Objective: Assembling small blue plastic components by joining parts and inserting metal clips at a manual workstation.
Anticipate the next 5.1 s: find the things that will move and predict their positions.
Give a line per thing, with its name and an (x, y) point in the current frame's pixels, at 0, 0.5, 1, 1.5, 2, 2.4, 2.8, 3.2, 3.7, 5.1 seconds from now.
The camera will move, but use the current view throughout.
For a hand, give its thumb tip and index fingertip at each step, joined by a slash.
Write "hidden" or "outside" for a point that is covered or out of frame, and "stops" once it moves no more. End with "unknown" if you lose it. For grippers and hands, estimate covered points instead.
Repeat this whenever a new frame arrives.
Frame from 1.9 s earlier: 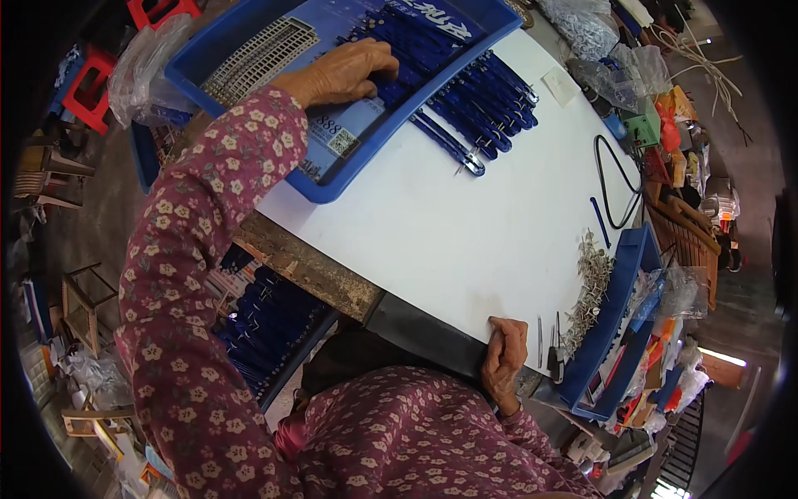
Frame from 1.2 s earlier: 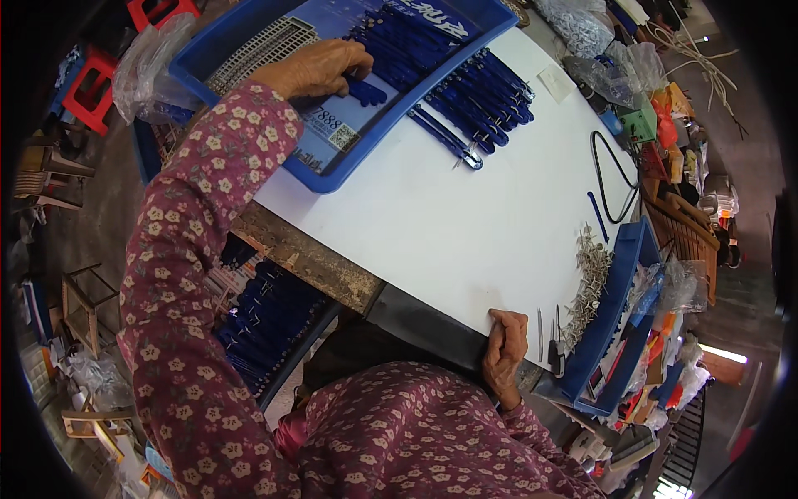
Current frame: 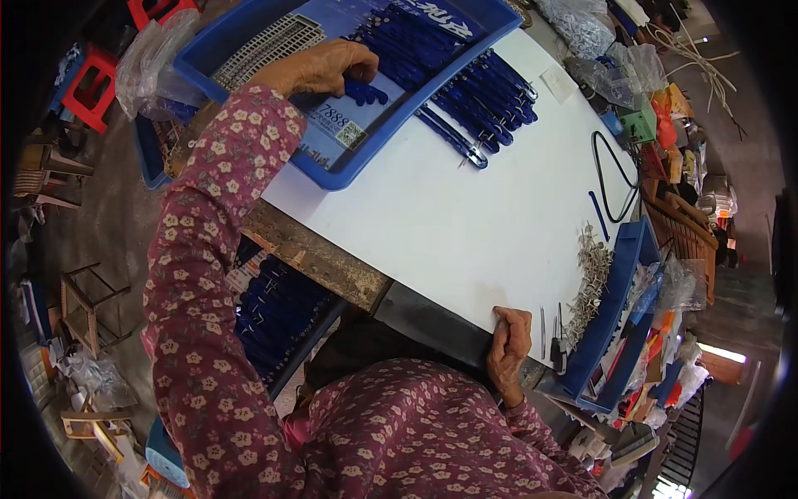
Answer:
bunch of blue plastic strips: (360, 91) (361, 92) (359, 94) (360, 93) (354, 94) (344, 103) stops
left hand: (338, 92)/(374, 76) (338, 92)/(372, 77) (336, 94)/(362, 80) (338, 94)/(359, 80) (334, 95)/(353, 80) (353, 86)/(359, 75) (373, 88)/(391, 72) (372, 92)/(392, 75) (372, 87)/(374, 74) (356, 73)/(371, 70)

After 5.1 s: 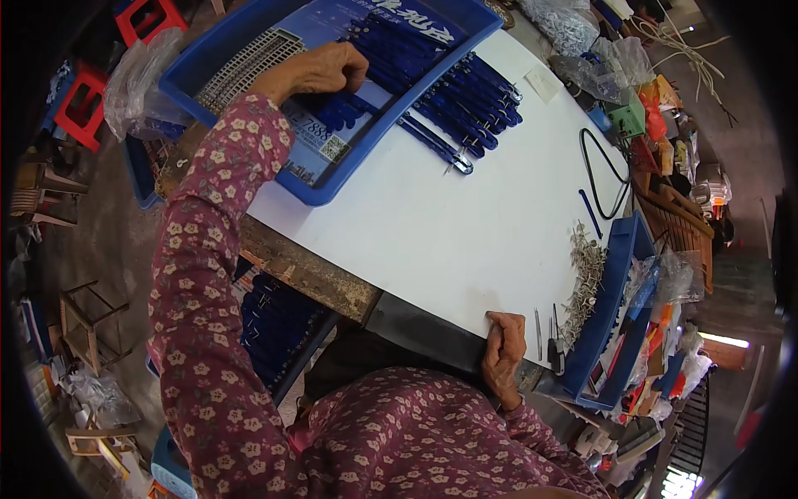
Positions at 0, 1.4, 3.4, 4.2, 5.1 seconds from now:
left hand: (342, 84)/(356, 81) (365, 79)/(359, 79) (371, 71)/(379, 61) (367, 70)/(386, 58) (374, 75)/(384, 63)

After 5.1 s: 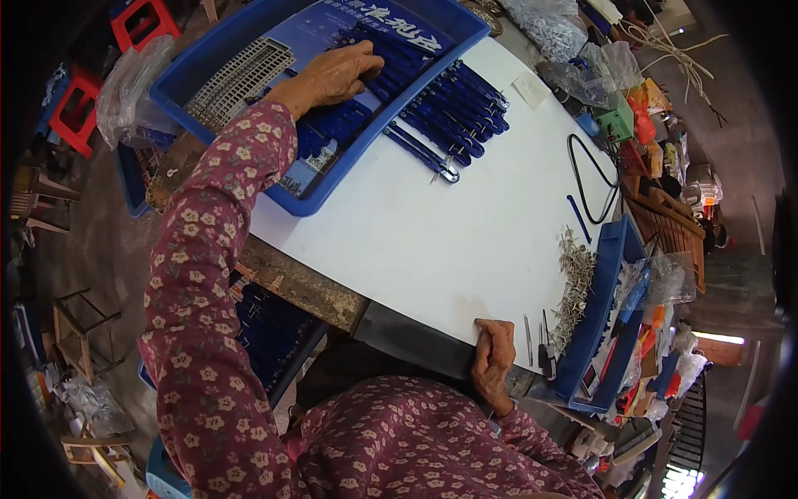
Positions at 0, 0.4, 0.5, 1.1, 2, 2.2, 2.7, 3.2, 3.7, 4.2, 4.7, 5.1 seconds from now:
left hand: (360, 85)/(370, 73) (361, 84)/(369, 71) (361, 84)/(368, 72) (343, 83)/(369, 69) (359, 84)/(369, 69) (361, 85)/(367, 73) (367, 83)/(363, 74) (364, 80)/(382, 66) (365, 86)/(374, 73) (368, 84)/(370, 73) stops

